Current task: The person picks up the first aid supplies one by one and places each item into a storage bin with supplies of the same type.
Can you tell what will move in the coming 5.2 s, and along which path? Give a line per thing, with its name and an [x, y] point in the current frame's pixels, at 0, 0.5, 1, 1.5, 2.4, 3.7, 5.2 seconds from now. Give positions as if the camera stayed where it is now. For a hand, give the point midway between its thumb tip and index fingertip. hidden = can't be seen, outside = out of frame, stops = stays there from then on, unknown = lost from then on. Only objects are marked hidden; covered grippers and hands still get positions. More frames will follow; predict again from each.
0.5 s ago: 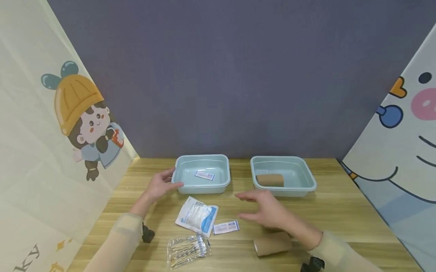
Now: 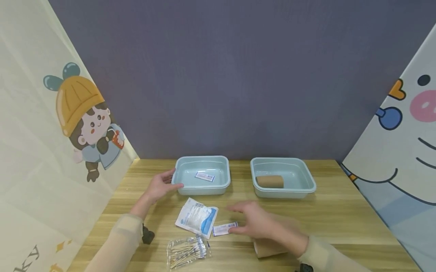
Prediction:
small wrapped adhesive bandage: [225, 228] [225, 228] [224, 231] [224, 234] [225, 199] [215, 169] [210, 169]
right hand: [229, 222] [225, 232] [226, 236] [227, 238] [228, 201] [219, 170] [214, 171]

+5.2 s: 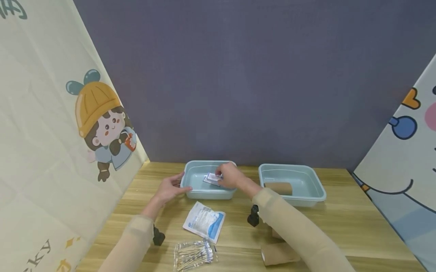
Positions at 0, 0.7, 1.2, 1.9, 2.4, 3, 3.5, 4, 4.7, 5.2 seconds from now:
small wrapped adhesive bandage: [215, 178] [210, 192] stops
white and blue gauze packet: [204, 221] [204, 221] [204, 221] [204, 221] [204, 221] [204, 221] [204, 221] [204, 221] [197, 226] [197, 226]
right hand: [219, 180] [216, 182] [212, 185] [204, 188] [196, 197] [189, 214] [191, 223] [192, 227] [193, 231] [192, 234]

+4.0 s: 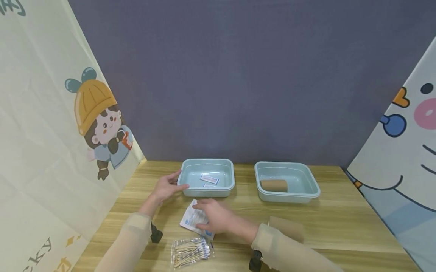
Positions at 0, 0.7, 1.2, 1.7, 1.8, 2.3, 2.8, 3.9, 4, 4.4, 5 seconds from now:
white and blue gauze packet: [200, 219] [199, 219] [199, 219] [200, 215] [200, 214] [206, 194] [209, 180] [206, 171] stops
right hand: [195, 219] [196, 223] [195, 225] [197, 219] [198, 217] [205, 198] [209, 183] [206, 173] stops

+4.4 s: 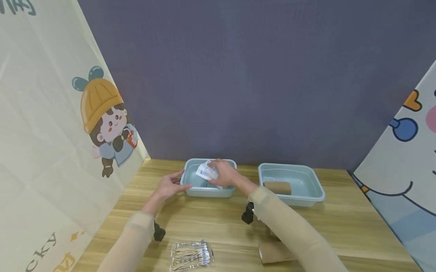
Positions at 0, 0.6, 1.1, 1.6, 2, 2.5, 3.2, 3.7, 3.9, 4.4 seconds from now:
right hand: [210, 174] [208, 174] [209, 176] [208, 174] [209, 176] [205, 190] [201, 218] [196, 233] [194, 239] [190, 249]

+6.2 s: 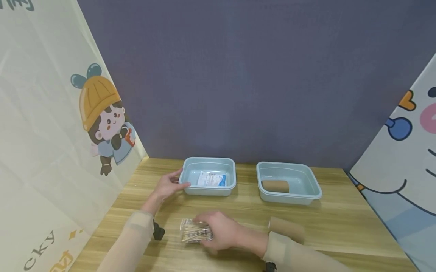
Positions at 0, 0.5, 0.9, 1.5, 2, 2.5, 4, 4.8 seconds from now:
clear bag of cotton swabs: [196, 230] [208, 199] [211, 186] [213, 175] [213, 171] [212, 170] [210, 173] [210, 173]
right hand: [198, 234] [209, 202] [213, 189] [214, 177] [213, 172] [213, 172] [211, 174] [210, 175]

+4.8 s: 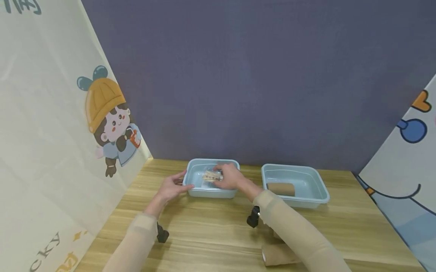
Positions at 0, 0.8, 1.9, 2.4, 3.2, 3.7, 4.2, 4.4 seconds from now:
right hand: [214, 177] [215, 176] [237, 170] [245, 168] [252, 167] [260, 168] [275, 168] [282, 169]

